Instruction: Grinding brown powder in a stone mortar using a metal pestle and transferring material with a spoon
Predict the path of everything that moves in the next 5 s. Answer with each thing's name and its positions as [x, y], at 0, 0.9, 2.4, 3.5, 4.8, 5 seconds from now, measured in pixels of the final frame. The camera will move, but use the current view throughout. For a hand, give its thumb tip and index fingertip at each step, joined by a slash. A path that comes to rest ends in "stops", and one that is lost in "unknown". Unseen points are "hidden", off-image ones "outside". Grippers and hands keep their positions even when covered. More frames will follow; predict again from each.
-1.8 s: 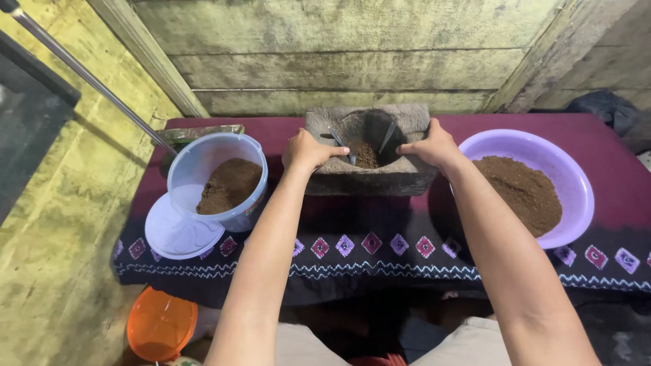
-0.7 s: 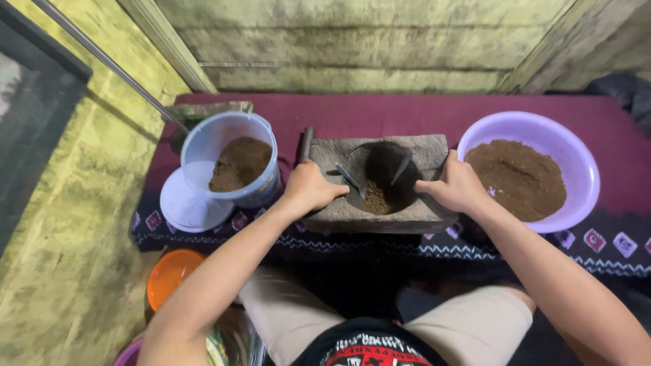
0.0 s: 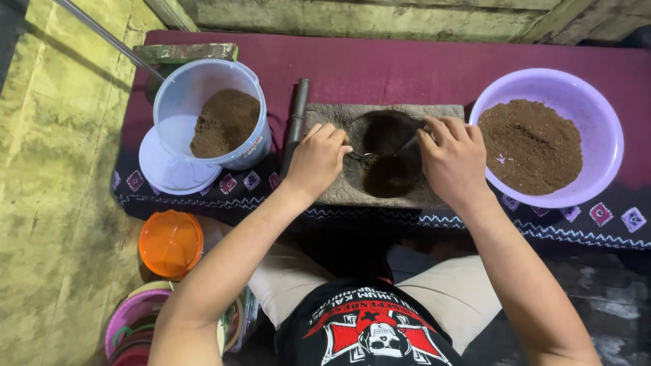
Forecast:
small metal spoon: [356, 156] [372, 128] [375, 116] [373, 122] [364, 121] [364, 122]
long metal spoon: [407, 145] [409, 152] [402, 161] [380, 161] [406, 152] [400, 167]
left hand: [348, 149]/[344, 144] [374, 103]/[367, 102] [372, 113]/[372, 105] [367, 102]/[369, 100] [356, 98]/[360, 92] [356, 98]/[360, 91]
right hand: [423, 137]/[419, 132] [414, 155]/[407, 149] [405, 154]/[399, 145] [391, 172]/[372, 153] [401, 148]/[399, 137] [394, 155]/[393, 152]

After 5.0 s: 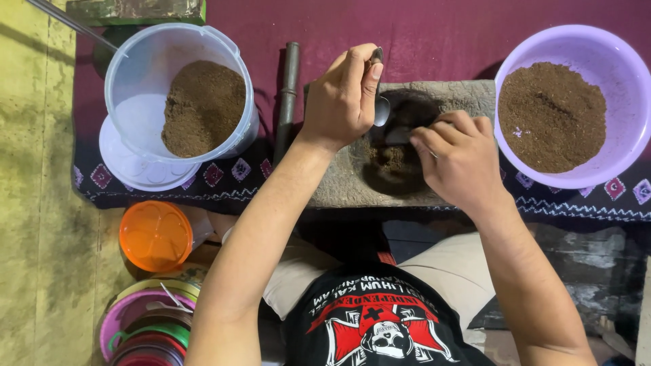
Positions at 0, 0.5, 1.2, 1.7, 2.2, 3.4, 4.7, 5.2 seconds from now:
small metal spoon: [378, 89] [381, 90] [373, 89] [368, 82] [368, 80] [501, 81] [528, 83] [528, 83]
long metal spoon: [417, 140] [412, 154] [407, 115] [407, 123] [408, 119] [576, 152] [560, 141] [560, 141]
left hand: [374, 62]/[380, 52] [378, 62]/[380, 51] [369, 60]/[372, 53] [359, 56]/[359, 41] [361, 54]/[360, 38] [503, 68]/[471, 86] [449, 102]/[460, 99] [387, 86]/[381, 47]
right hand: [419, 135]/[417, 131] [419, 148]/[421, 149] [420, 137]/[411, 119] [420, 131]/[414, 118] [420, 128]/[415, 114] [603, 174]/[597, 154] [473, 134]/[471, 134] [402, 112]/[391, 66]

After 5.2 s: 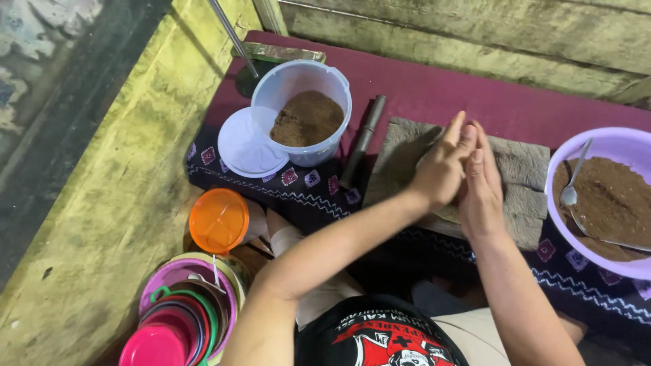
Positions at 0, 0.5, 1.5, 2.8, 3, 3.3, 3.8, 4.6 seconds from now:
dark metal pestle: [363, 140] [363, 140] [363, 140] [365, 115] [364, 113] [369, 96] [406, 112] [488, 147]
left hand: [467, 134]/[465, 114] [519, 162]/[526, 111] [496, 121]/[486, 81] [375, 111]/[360, 112] [374, 102]/[359, 102] [379, 66]/[369, 63] unknown
right hand: [476, 152]/[471, 126] [488, 166]/[471, 142] [491, 172]/[464, 143] [485, 169]/[522, 131] [484, 170]/[521, 131] [483, 176]/[519, 138] [489, 171]/[526, 136] [535, 155]/[556, 114]

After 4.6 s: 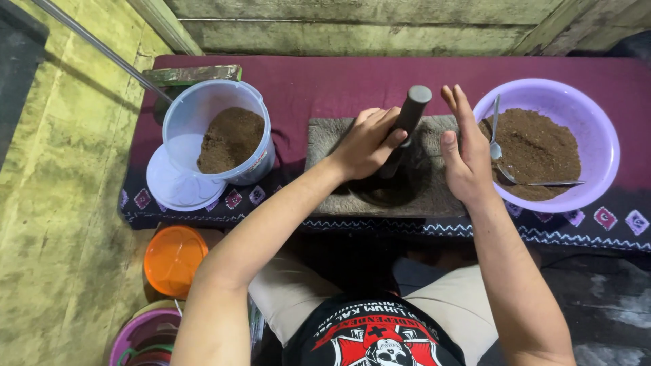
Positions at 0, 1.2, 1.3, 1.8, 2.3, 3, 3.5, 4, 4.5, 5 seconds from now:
dark metal pestle: [404, 130] [390, 164] [388, 166] [390, 173] [395, 172] [391, 168] [352, 171] [342, 164] [341, 152] [337, 136]
left hand: [410, 133]/[413, 125] [382, 132]/[362, 125] [383, 132]/[363, 125] [382, 132]/[361, 124] [382, 132]/[360, 123] [382, 131]/[362, 120] [376, 128]/[347, 127] [360, 140]/[369, 125] [374, 150]/[371, 137] [368, 129]/[371, 116]
right hand: [445, 129]/[455, 85] [408, 152]/[399, 171] [422, 160]/[408, 168] [407, 160]/[396, 166] [443, 199]/[448, 214] [446, 183]/[435, 175] [329, 171]/[359, 131] [311, 158]/[335, 137] [414, 229]/[447, 199] [399, 224]/[407, 198]

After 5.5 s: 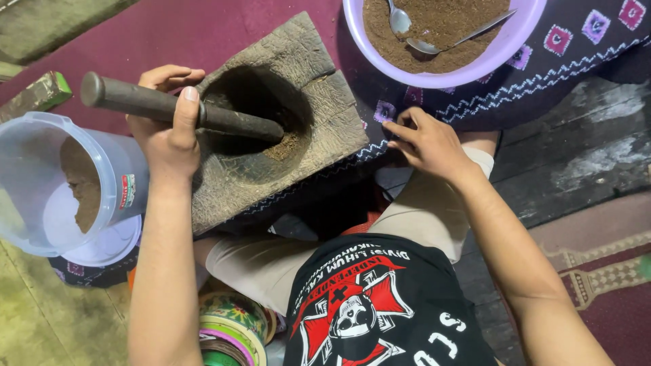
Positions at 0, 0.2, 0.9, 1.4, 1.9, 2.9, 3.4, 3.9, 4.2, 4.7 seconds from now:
dark metal pestle: [188, 111] [188, 111] [182, 112] [182, 111] [183, 114] [180, 117] [180, 114] [179, 116] [180, 117] [174, 119]
left hand: [193, 98]/[186, 72] [191, 96]/[186, 73] [187, 96]/[182, 78] [184, 96]/[181, 76] [187, 87]/[186, 81] [188, 101]/[184, 79] [187, 101]/[182, 79] [186, 102]/[179, 80] stops
right hand: [394, 144]/[386, 127] [398, 141]/[388, 134] [405, 141]/[396, 134] [403, 143]/[404, 135] [376, 137]/[374, 141] [310, 28]/[324, 26] [309, 24]/[320, 18] [310, 13]/[318, 12] [303, 23]/[318, 21] outside

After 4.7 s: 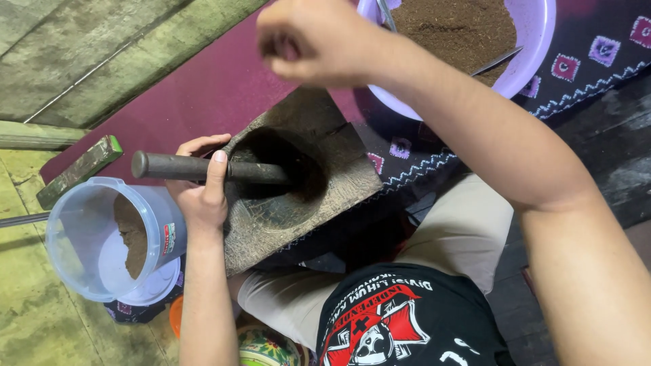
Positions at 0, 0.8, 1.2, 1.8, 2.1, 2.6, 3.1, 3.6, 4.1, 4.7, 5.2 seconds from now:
dark metal pestle: [216, 170] [219, 176] [220, 175] [221, 175] [222, 175] [221, 172] [217, 167] [216, 167] [218, 166] [228, 164] [228, 164]
purple basin of brown powder: [463, 37] [463, 37] [463, 37] [463, 37] [457, 41] [513, 20] [510, 34] stops
left hand: [222, 157]/[218, 140] [221, 161]/[216, 145] [223, 159]/[220, 144] [224, 153]/[218, 146] [224, 153]/[219, 147] [220, 157]/[213, 142] [214, 156]/[205, 140] [213, 155]/[204, 140] [217, 154]/[208, 138] [248, 205]/[183, 190] [422, 199]/[411, 164]
right hand: [280, 64]/[276, 57] [301, 153]/[300, 71] [304, 228]/[300, 178] [433, 127]/[420, 134] [457, 100]/[464, 108] [514, 58]/[507, 47] [405, 135]/[422, 107] [357, 132]/[349, 105] [375, 124]/[366, 93] [355, 116]/[346, 88] [400, 106]/[385, 83]

